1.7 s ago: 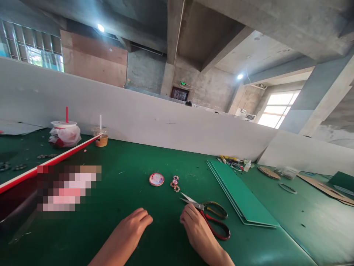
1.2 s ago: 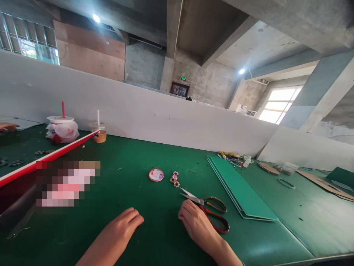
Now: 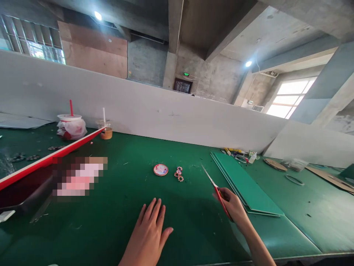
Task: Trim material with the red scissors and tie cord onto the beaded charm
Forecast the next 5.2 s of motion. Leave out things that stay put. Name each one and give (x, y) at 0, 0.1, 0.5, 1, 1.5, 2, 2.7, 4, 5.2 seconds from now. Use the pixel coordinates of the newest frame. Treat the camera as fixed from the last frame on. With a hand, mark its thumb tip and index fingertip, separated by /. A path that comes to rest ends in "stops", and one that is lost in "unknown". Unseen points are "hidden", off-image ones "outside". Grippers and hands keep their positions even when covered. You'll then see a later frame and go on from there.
red-handled scissors: (217, 191) (217, 189) (195, 178) (181, 182) (196, 174) (190, 176) (187, 168) (197, 175) (196, 183)
left hand: (171, 228)/(167, 208) (172, 227)/(170, 205) (176, 231)/(182, 210) (175, 230)/(180, 210) (175, 228)/(184, 210) (175, 226)/(184, 211) (173, 226)/(182, 211) (173, 227)/(183, 212) (172, 226)/(184, 213)
right hand: (212, 193)/(216, 195) (211, 189)/(213, 192) (189, 176)/(188, 187) (173, 183)/(179, 188) (188, 174)/(190, 185) (183, 177)/(186, 186) (178, 175)/(182, 182) (189, 179)/(192, 189) (188, 182)/(193, 191)

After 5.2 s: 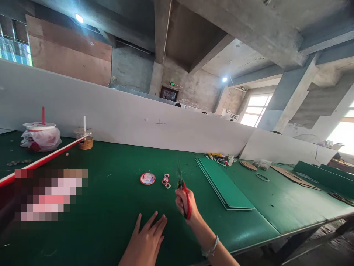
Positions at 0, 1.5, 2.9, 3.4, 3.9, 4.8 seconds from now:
red-handled scissors: (183, 189) (185, 190) (183, 190) (190, 186) (184, 190) (199, 190)
left hand: (160, 236)/(172, 220) (176, 236)/(182, 223) (175, 238)/(183, 222) (176, 238)/(182, 224) (177, 241)/(182, 225) unknown
right hand: (175, 189)/(181, 197) (177, 190)/(182, 202) (175, 192)/(180, 200) (183, 185)/(187, 197) (176, 194)/(181, 201) (192, 190)/(194, 204)

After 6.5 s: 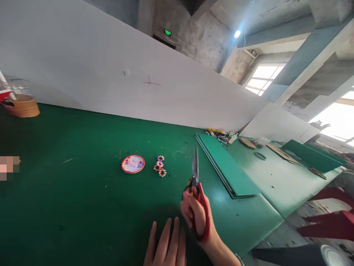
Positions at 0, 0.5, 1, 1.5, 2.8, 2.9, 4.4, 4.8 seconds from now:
red-handled scissors: (196, 189) (188, 186) (191, 188) (186, 189) (190, 180) (192, 175) (183, 190) (191, 180)
right hand: (185, 189)/(189, 204) (179, 190)/(184, 203) (181, 190)/(188, 207) (175, 194)/(182, 206) (180, 181)/(188, 204) (182, 177)/(189, 202) (171, 196)/(180, 215) (183, 184)/(188, 195)

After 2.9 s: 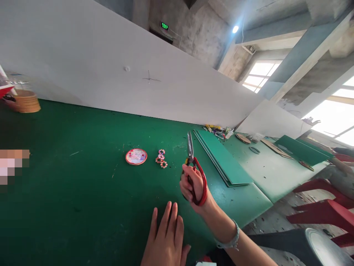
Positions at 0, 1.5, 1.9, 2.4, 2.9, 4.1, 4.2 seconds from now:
red-handled scissors: (192, 164) (184, 178) (191, 169) (191, 174) (200, 172) (188, 189) (190, 189)
left hand: (187, 239)/(181, 218) (180, 235)/(182, 217) (182, 234)/(181, 217) (183, 237)/(182, 218) (183, 236)/(181, 218) (173, 200)/(177, 203) (171, 200)/(176, 207)
right hand: (182, 166)/(189, 188) (173, 183)/(181, 199) (184, 172)/(188, 182) (188, 176)/(177, 187) (180, 185)/(186, 184) (190, 192)/(185, 204) (194, 189)/(186, 202)

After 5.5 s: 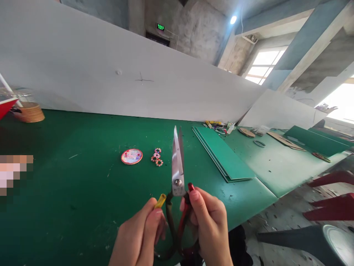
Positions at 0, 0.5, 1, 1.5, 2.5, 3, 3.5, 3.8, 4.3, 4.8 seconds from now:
red-handled scissors: (178, 194) (172, 185) (200, 164) (195, 168) (199, 169) (189, 179) (182, 179) (181, 186) (190, 188) (182, 178)
left hand: (159, 207)/(161, 231) (151, 201)/(151, 225) (131, 239)/(139, 222) (131, 233)/(147, 229) (176, 242)/(172, 210) (175, 241)/(174, 212) (173, 240)/(175, 215) (172, 240)/(173, 216) (166, 236)/(173, 214) (171, 237)/(175, 214)
right hand: (192, 187)/(187, 217) (195, 172)/(168, 190) (201, 150)/(201, 168) (187, 164)/(183, 165) (191, 163)/(200, 177) (180, 174)/(187, 187) (171, 174)/(183, 186) (169, 184)/(182, 194) (178, 186)/(185, 199) (170, 182)/(161, 183)

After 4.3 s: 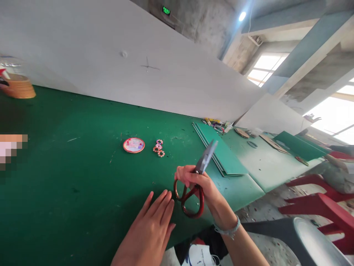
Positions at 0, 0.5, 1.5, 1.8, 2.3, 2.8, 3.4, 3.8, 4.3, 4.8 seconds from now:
red-handled scissors: (195, 177) (188, 168) (190, 165) (169, 183) (192, 160) (183, 169) (183, 166) (181, 168) (178, 175) (186, 169)
right hand: (184, 175)/(190, 187) (175, 171)/(167, 172) (182, 168)/(179, 172) (161, 191)/(156, 196) (179, 165)/(178, 169) (173, 176)/(172, 178) (173, 172)/(173, 175) (173, 170)/(171, 175) (168, 181)/(166, 189) (177, 172)/(175, 176)

